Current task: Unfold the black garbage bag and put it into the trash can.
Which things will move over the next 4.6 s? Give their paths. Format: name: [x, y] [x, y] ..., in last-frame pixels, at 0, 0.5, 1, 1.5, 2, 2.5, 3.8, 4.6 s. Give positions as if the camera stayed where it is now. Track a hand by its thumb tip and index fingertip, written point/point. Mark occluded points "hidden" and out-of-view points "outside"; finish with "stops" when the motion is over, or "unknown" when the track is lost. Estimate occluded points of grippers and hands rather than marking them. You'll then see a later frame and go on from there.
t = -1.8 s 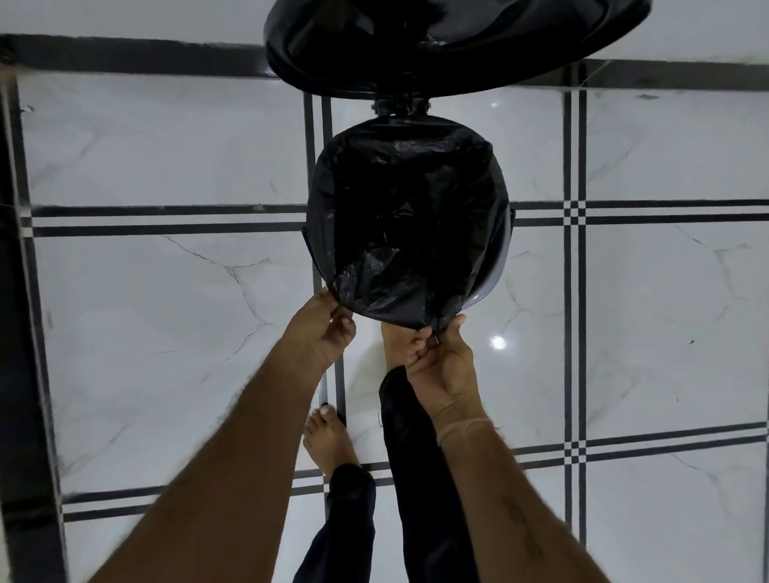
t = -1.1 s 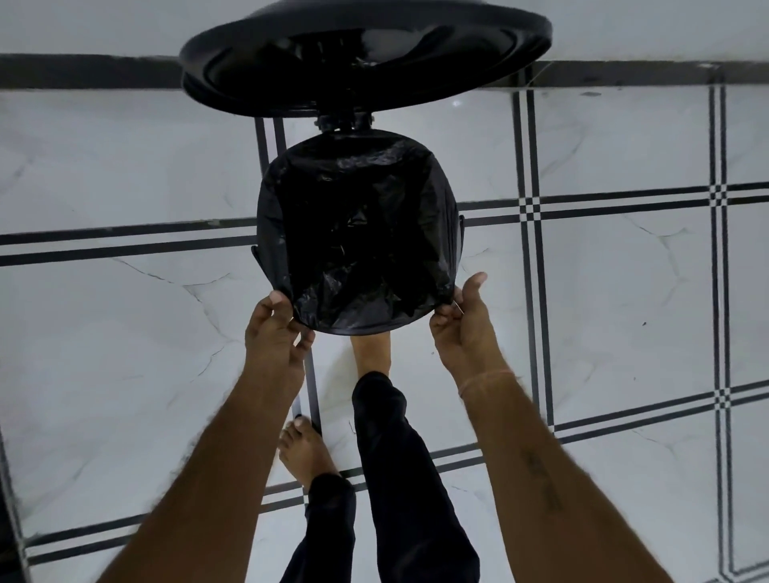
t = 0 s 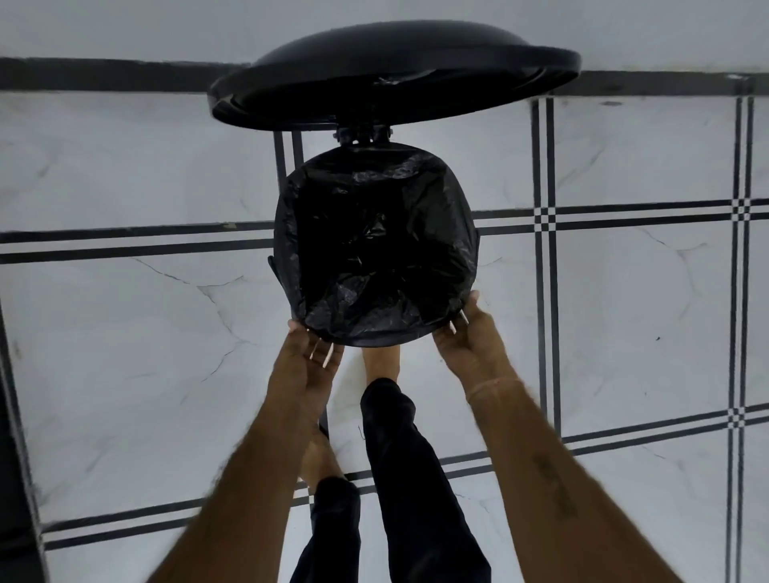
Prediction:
left hand: [304, 315]/[317, 316] [303, 318]/[318, 319] [282, 292]/[289, 296] [274, 215]/[286, 227] [304, 159]/[307, 176] [306, 160]/[310, 183] [266, 217]/[281, 231] [290, 300]/[305, 302]
right hand: [469, 290]/[446, 290] [491, 248]/[459, 255] [483, 249]/[476, 265] [464, 187]/[455, 206] [427, 146]/[430, 161] [414, 145]/[415, 167] [480, 213]/[479, 224] [467, 278]/[449, 284]

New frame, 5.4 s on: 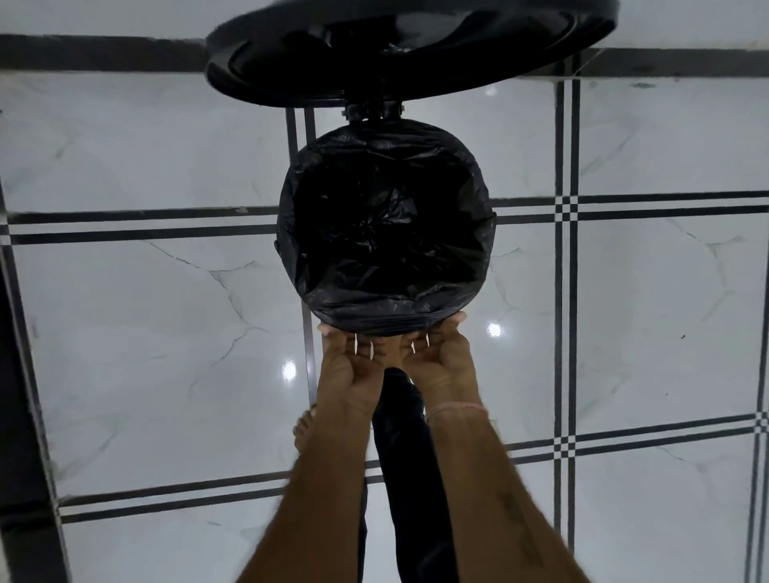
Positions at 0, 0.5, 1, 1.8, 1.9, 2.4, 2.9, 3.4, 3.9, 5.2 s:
left hand: [330, 314]/[354, 316] [337, 319]/[353, 312] [321, 303]/[341, 303] [283, 260]/[307, 266] [286, 260]/[306, 266] [278, 253]/[306, 255] [284, 259]/[309, 258] [281, 253]/[309, 252] [287, 258]/[313, 259] [284, 256]/[313, 258]

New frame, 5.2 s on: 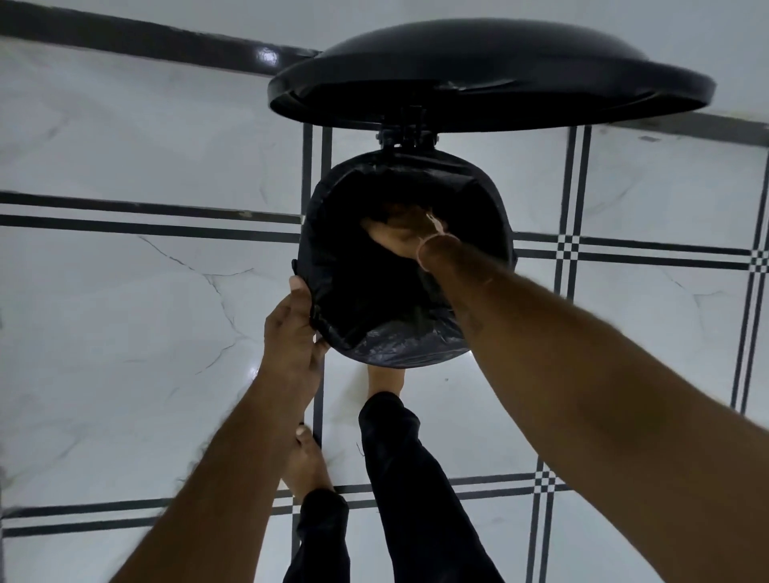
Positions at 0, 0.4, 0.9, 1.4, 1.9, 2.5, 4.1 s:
left hand: [302, 277]/[331, 282] [300, 275]/[334, 280] [299, 276]/[332, 285] [333, 154]/[332, 165] [371, 135]/[349, 181] [317, 161]/[325, 209] [300, 274]/[320, 284]
right hand: [356, 218]/[374, 204] [386, 269]/[384, 263] [372, 292]/[381, 288] [484, 169]/[475, 184] [484, 152]/[479, 191] [510, 178]/[495, 225] [511, 274]/[486, 285]

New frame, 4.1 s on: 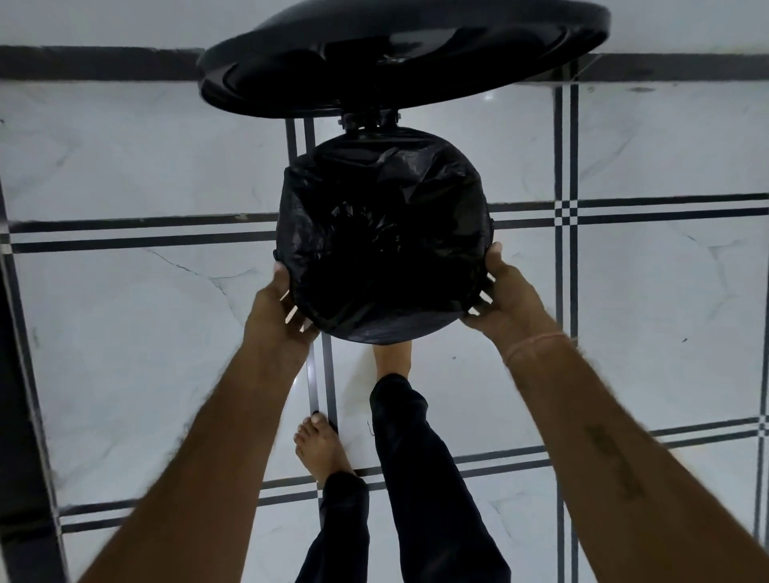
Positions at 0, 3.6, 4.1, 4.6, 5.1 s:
left hand: [282, 262]/[305, 271] [307, 316]/[343, 316] [286, 280]/[310, 281] [289, 267]/[304, 274] [170, 123]/[222, 179]
right hand: [490, 241]/[469, 255] [460, 315]/[428, 314] [483, 258]/[463, 263] [490, 257]/[474, 247] [647, 39]/[595, 86]

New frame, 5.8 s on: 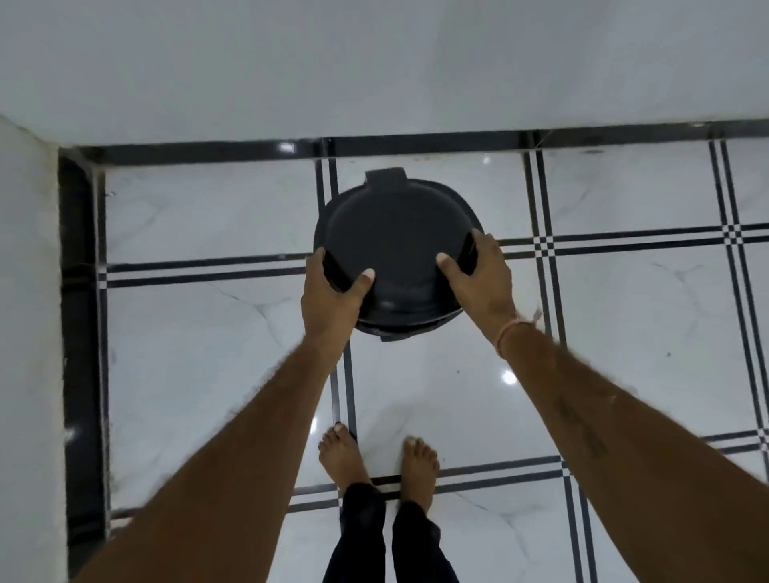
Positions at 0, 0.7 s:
black trash can lid: [398, 250] [392, 269]
left hand: [372, 269]/[328, 249] [365, 304]/[324, 279]
right hand: [437, 252]/[466, 236] [425, 291]/[466, 262]

